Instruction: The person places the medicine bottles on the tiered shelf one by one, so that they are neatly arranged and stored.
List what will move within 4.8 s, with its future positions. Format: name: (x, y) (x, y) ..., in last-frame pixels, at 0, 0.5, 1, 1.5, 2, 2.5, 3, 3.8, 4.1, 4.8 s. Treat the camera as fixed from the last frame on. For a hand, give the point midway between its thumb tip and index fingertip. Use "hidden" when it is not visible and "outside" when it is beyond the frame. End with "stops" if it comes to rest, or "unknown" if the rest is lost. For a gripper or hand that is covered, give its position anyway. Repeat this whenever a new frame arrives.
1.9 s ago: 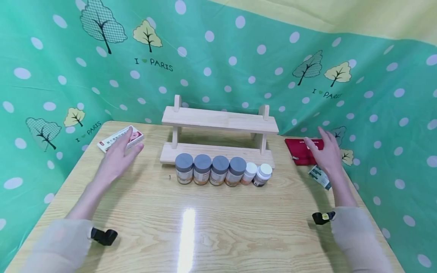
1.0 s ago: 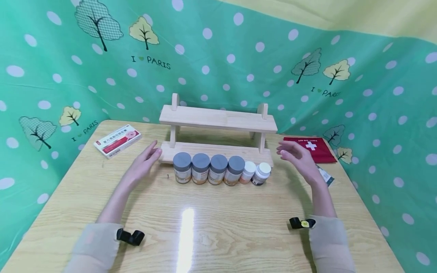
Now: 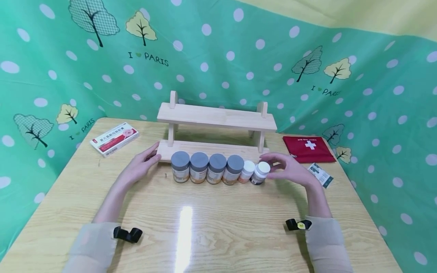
white bottle with dark blue label: (260, 173) (260, 173) (262, 172) (266, 166) (267, 147) (255, 120) (236, 100) (202, 89) (194, 92) (191, 101)
right hand: (262, 168) (259, 170) (262, 167) (267, 160) (269, 140) (256, 109) (235, 90) (197, 77) (188, 81) (185, 90)

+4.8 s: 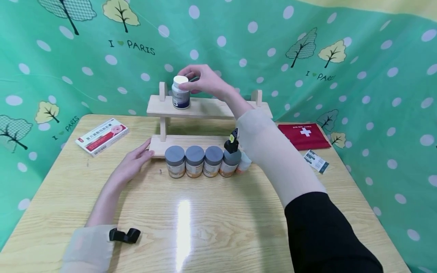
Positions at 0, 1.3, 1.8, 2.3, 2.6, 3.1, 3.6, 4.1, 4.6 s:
small white bottle with orange label: (244, 165) (244, 165) (244, 165) (244, 165) (244, 165) (244, 163) (245, 164) (246, 161) (255, 151)
right hand: (174, 81) (210, 79) (235, 108) (244, 138) (244, 148) (241, 156) (240, 159) (244, 156) (254, 144)

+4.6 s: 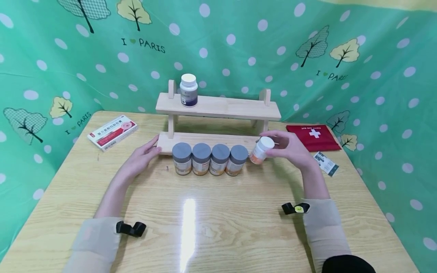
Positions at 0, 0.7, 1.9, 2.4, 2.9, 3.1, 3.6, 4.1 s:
small white bottle with orange label: (262, 150) (258, 127) (232, 96) (224, 92) stops
right hand: (261, 143) (256, 117) (229, 84) (220, 80) (217, 83) (217, 83) (217, 83) (220, 81)

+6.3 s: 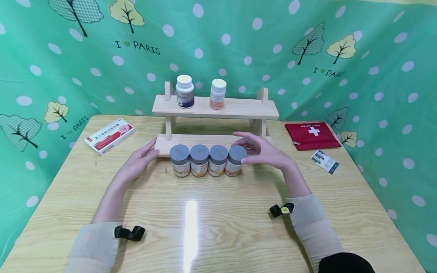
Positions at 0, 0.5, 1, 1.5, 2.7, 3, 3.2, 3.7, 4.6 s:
gray-capped bottle with orange label: (235, 161) (235, 161) (235, 161) (236, 160) (252, 134) (255, 123) (256, 115) (254, 96) (252, 90)
right hand: (235, 147) (232, 154) (232, 155) (234, 154) (251, 124) (254, 111) (256, 103) (254, 82) (251, 76)

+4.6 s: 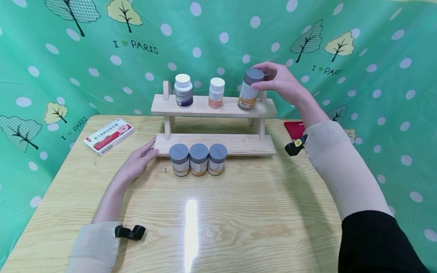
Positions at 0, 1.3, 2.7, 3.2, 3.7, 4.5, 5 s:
right hand: (249, 75) (254, 77) (244, 121) (219, 142) (213, 153) stops

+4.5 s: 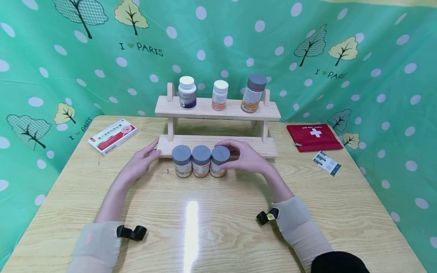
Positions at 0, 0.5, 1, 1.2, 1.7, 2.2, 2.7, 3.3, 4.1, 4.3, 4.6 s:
gray-capped bottle with orange label: (219, 162) (221, 162) (226, 157) (228, 154) (236, 146) (242, 139) (246, 136) (248, 135) (248, 135) (247, 135) (249, 131)
right hand: (214, 157) (217, 156) (222, 150) (224, 146) (233, 136) (241, 129) (247, 126) (248, 125) (249, 125) (251, 123) (258, 115)

